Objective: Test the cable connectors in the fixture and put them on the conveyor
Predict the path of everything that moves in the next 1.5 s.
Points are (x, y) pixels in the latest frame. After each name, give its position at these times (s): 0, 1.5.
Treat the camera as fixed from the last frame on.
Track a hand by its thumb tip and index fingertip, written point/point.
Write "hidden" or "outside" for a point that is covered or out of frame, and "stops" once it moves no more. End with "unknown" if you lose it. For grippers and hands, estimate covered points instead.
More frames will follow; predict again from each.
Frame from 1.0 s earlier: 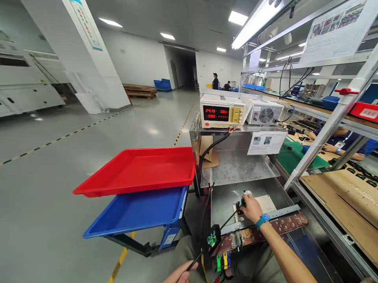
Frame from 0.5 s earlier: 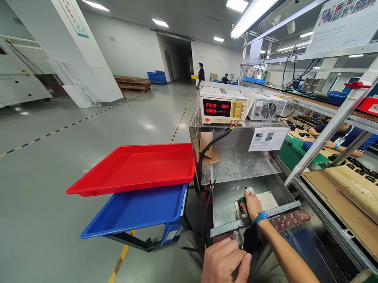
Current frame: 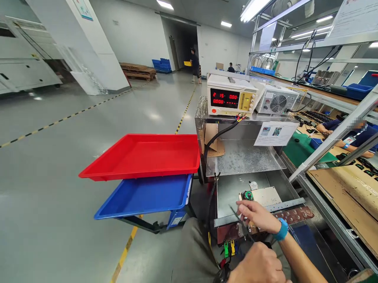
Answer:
black cable with module and green connector: (254, 236) (256, 250)
left hand: (290, 282)/outside (231, 248)/(230, 252)
right hand: (241, 205)/(237, 206) (234, 264)/(232, 265)

